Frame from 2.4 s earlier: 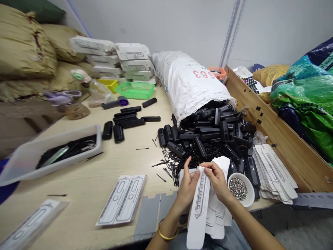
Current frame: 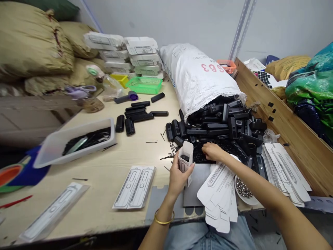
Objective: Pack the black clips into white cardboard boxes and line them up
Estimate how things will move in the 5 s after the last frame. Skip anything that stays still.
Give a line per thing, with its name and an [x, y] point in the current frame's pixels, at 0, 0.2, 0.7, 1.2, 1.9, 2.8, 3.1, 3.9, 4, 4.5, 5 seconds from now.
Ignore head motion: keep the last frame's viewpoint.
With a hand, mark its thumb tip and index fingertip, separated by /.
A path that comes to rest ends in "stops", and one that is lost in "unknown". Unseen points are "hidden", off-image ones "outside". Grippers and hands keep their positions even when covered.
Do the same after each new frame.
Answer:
white cardboard box: [185, 158] [194, 159] [204, 163] [194, 167] [196, 167] [153, 187] [156, 185] stops
black plastic clip: [185, 158] [194, 158] [203, 164] hidden hidden hidden hidden hidden hidden hidden hidden
black plastic clip: [180, 142] [180, 142] [180, 142] [180, 142] [180, 142] [180, 142] [180, 142] [181, 137] [181, 136] [193, 155] [194, 159]
small metal screw: hidden hidden hidden hidden hidden hidden hidden hidden [248, 176] [209, 166] [208, 164]
left hand: [193, 162]/[181, 149] [200, 164]/[188, 148] [207, 168]/[201, 154] [207, 167]/[196, 152] [206, 166]/[196, 154] [176, 171]/[173, 160] [188, 158]/[188, 153] [186, 141]/[177, 137] [186, 142]/[182, 139] [189, 152]/[193, 149] [191, 158]/[194, 152]
right hand: [207, 153]/[205, 155] [213, 140]/[213, 138] [206, 156]/[207, 149] [204, 161]/[200, 159] [204, 166]/[198, 160] [203, 155]/[201, 153] [223, 148]/[219, 145] [247, 180]/[246, 183] [247, 177]/[247, 179] [214, 169]/[214, 170] [212, 166]/[210, 164]

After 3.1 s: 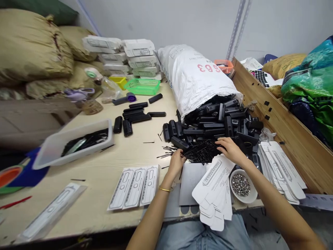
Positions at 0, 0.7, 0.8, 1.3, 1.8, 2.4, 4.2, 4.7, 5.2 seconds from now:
white cardboard box: hidden hidden hidden hidden hidden hidden [208, 179] [213, 187] [214, 188]
black plastic clip: [180, 144] [176, 137] [176, 136] [185, 155] [187, 159] [187, 161] hidden [182, 154] [181, 156]
small metal screw: hidden hidden [242, 175] [202, 165] [201, 164] [201, 166] hidden hidden hidden
left hand: [183, 158]/[184, 153] [181, 141]/[173, 138] [182, 142]/[177, 139] [183, 152]/[187, 149] [185, 157]/[189, 152] [186, 159]/[189, 153] unknown
right hand: [217, 148]/[214, 144] [242, 179]/[241, 182] [242, 175]/[242, 178] [207, 168]/[207, 169] [205, 165]/[204, 164] [206, 166]/[203, 168] [207, 180]/[206, 168] [216, 184]/[211, 179] [212, 161]/[209, 158]

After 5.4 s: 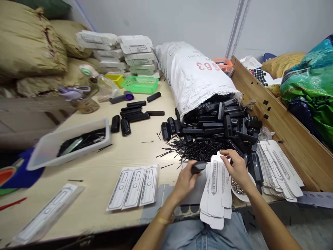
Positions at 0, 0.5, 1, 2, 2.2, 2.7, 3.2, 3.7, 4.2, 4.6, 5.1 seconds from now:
white cardboard box: [216, 184] [211, 179] [205, 189] [200, 199] [200, 198] [195, 208] [194, 189] [180, 166] [163, 170] [158, 168] [188, 162]
black plastic clip: [197, 167] [197, 148] [194, 150] [194, 150] [194, 150] [194, 150] [194, 150] [206, 138] [164, 167] [163, 167] [190, 163]
left hand: [196, 177]/[190, 166] [201, 151]/[195, 143] [203, 175]/[221, 180] [201, 172]/[187, 156] [202, 174]/[187, 156] [202, 177]/[190, 157] [195, 192]/[190, 173] [185, 174]/[179, 158] [173, 173]/[161, 160] [172, 171]/[155, 159] [196, 168]/[183, 153]
right hand: [223, 158]/[220, 155] [225, 163]/[226, 161] [219, 158]/[223, 157] [200, 157]/[202, 159] [201, 156]/[201, 159] [202, 170]/[200, 169] [197, 157]/[193, 160] [199, 140]/[202, 127] [167, 159]/[165, 156] [173, 159]/[172, 160] [197, 160]/[195, 160]

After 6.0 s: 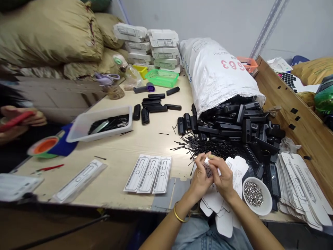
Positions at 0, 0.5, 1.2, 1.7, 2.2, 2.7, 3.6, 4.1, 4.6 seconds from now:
white cardboard box: [162, 175] [160, 178] [148, 175] stops
white cardboard box: [209, 165] [178, 169] [169, 170] [162, 172] stops
white cardboard box: hidden [224, 183] [224, 183] [224, 183] [224, 183] [224, 183] [224, 183] [224, 183] [224, 169]
black plastic clip: [181, 126] [181, 126] [181, 123] [203, 152] [203, 160] [203, 160] [201, 162] [200, 155] [205, 153]
small metal screw: hidden hidden hidden [224, 166] [220, 166] [219, 167] [218, 171] hidden hidden
left hand: [215, 171]/[204, 155] [183, 164]/[175, 154] [187, 128]/[180, 126] [201, 154]/[196, 147] [199, 155]/[203, 152] [200, 156]/[203, 152] [196, 158]/[199, 153] [201, 153]/[199, 148] [226, 168]/[226, 154]
right hand: [212, 168]/[207, 162] [235, 168]/[231, 162] [255, 187]/[254, 189] [228, 166]/[226, 166] [223, 170]/[221, 168] [223, 168]/[220, 170] [221, 174]/[216, 175] [237, 175]/[238, 163] [239, 155]/[244, 159]

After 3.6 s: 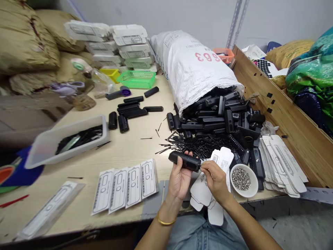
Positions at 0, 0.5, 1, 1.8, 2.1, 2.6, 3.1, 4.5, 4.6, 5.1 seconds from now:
white cardboard box: [205, 179] [205, 179] [207, 163] [196, 182] [196, 186] [195, 187] [191, 148] [170, 155] [176, 155] [187, 158]
black plastic clip: [185, 161] [183, 154] [187, 151] [187, 151] [187, 151] hidden hidden [175, 154] [179, 154] [189, 159]
thin black pin: hidden hidden hidden hidden hidden hidden hidden [195, 149] [200, 141] hidden
left hand: [179, 158]/[181, 152] [183, 152]/[181, 147] [208, 162]/[207, 148] [199, 156]/[194, 146] [197, 158]/[184, 144] [200, 159]/[187, 144] [192, 155]/[183, 133] [183, 158]/[169, 145] [187, 158]/[173, 145] [196, 163]/[189, 151]
right hand: [204, 169]/[199, 171] [225, 166]/[224, 155] [222, 146]/[226, 150] [200, 148]/[199, 149] [198, 147]/[195, 151] [203, 149]/[201, 150] [206, 130]/[204, 129] [198, 149]/[198, 151] [201, 141]/[202, 143] [195, 150]/[195, 141]

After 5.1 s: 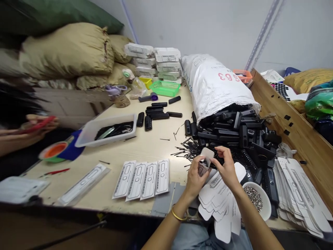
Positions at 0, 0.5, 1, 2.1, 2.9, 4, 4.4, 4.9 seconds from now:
white cardboard box: [163, 176] [163, 176] [159, 176] [156, 185] stops
white cardboard box: [204, 162] [201, 165] [173, 175] [161, 187] stops
black plastic clip: hidden hidden hidden hidden [215, 149] [209, 170] [209, 168] [208, 158]
stack of flat white box blanks: [221, 201] [221, 201] [221, 201] [235, 199] [240, 201] stops
small metal screw: hidden hidden hidden hidden [245, 180] [226, 178] [226, 178] hidden
left hand: [210, 169]/[205, 157] [210, 168]/[198, 151] [181, 170]/[167, 160] [226, 191]/[226, 182] [221, 153]/[215, 142] [209, 167]/[211, 162] [211, 168]/[209, 159] [212, 163]/[206, 154]
right hand: [211, 157]/[212, 149] [208, 162]/[204, 159] [215, 167]/[214, 161] [250, 190]/[246, 181] [252, 180]/[249, 180] [229, 182]/[226, 178] [230, 181]/[226, 182] [236, 180]/[233, 168]

